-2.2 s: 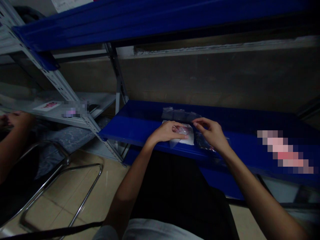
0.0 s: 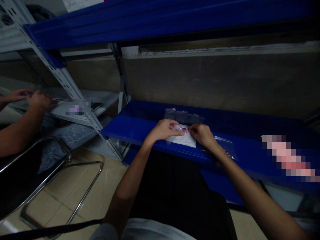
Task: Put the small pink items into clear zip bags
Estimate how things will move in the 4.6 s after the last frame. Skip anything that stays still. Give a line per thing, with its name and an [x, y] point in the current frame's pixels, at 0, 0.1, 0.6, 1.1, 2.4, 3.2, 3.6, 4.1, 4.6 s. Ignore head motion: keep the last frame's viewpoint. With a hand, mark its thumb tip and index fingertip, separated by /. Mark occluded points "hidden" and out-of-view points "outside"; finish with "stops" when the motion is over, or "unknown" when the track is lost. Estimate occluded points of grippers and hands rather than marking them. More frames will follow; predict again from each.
clear zip bag with small pink items: [177, 132] [176, 132] [183, 135] [182, 134] [177, 132] [182, 135] [176, 132] [174, 130] [179, 133]
left hand: [185, 134]/[179, 125] [185, 135]/[179, 125] [191, 139]/[186, 131] [190, 139]/[185, 129] [185, 135]/[179, 126] [191, 140]/[187, 132] [183, 134]/[179, 126] [182, 134]/[177, 126] [187, 139]/[185, 130]
right hand: [192, 130]/[189, 130] [192, 130]/[189, 131] [191, 128]/[190, 130] [192, 128]/[189, 129] [189, 131]/[186, 132] [188, 128]/[185, 132] [191, 132]/[188, 132] [186, 133]/[184, 133] [184, 129]/[183, 130]

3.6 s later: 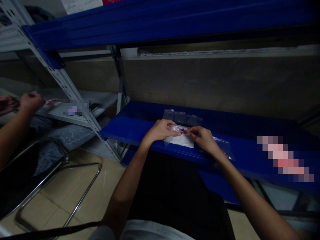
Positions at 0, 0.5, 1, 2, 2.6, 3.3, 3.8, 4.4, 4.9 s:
clear zip bag with small pink items: [174, 133] [171, 131] [177, 134] [174, 134] [184, 138] [184, 138] [188, 136] stops
left hand: [181, 135]/[176, 127] [179, 135]/[175, 127] [185, 139]/[182, 131] [183, 138]/[179, 130] [193, 145]/[192, 136] [187, 129]/[186, 128] [188, 128]/[185, 129] [194, 132]/[193, 132] [191, 130]/[191, 131]
right hand: [189, 133]/[186, 133] [184, 134]/[182, 134] [182, 130]/[181, 131] [187, 131]/[185, 132] [190, 135]/[188, 140] [193, 133]/[192, 130] [196, 130]/[195, 134] stops

